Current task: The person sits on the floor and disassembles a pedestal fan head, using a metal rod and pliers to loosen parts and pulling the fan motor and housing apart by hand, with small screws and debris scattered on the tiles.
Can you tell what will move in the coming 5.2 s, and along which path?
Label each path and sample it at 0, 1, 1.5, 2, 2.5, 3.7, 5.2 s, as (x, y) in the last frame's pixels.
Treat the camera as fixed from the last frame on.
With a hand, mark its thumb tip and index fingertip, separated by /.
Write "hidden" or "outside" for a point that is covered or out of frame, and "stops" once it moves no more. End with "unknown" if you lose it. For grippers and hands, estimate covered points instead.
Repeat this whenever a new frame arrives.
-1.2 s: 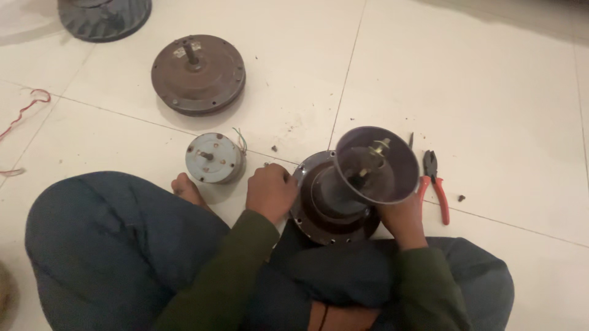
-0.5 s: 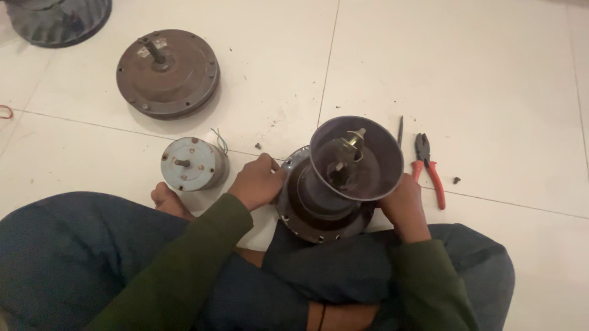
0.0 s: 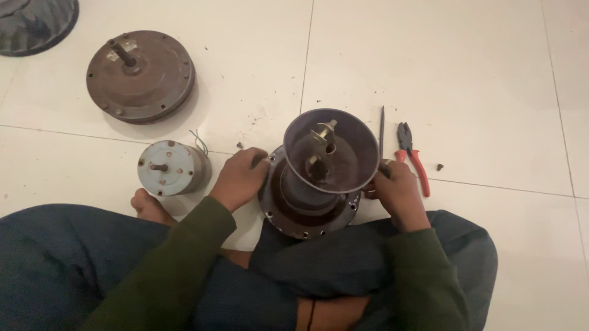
dark brown fan motor housing with cone-shaped cups: (318, 182) (331, 197) (320, 211) (320, 214) (320, 215) (315, 233) (336, 231)
left hand: (268, 160)/(266, 158) (310, 142)/(312, 143) (322, 149)/(341, 159) (336, 150)/(356, 158) (331, 152)/(348, 157) (340, 170)/(355, 166) (357, 163)/(358, 177)
right hand: (371, 170)/(363, 171) (346, 152)/(345, 139) (329, 186)/(333, 153) (328, 180)/(333, 152) (309, 192)/(322, 141) (302, 212)/(332, 170) (335, 207)/(356, 176)

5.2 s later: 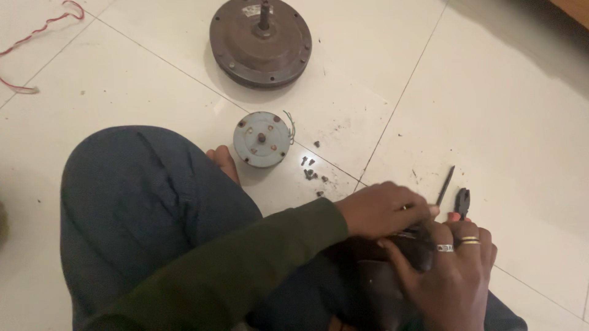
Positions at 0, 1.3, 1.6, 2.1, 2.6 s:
dark brown fan motor housing with cone-shaped cups: (382, 265) (389, 265) (399, 267) stops
thin dark metal rod: (442, 193) (442, 193) (442, 193) (439, 204) (496, 213)
left hand: (431, 214)/(418, 224) (387, 220)/(397, 217) (385, 224)/(396, 214) stops
right hand: (390, 243)/(427, 226) (389, 260)/(427, 251) (440, 228)/(445, 231) (407, 221)/(429, 230) (485, 234)/(492, 231)

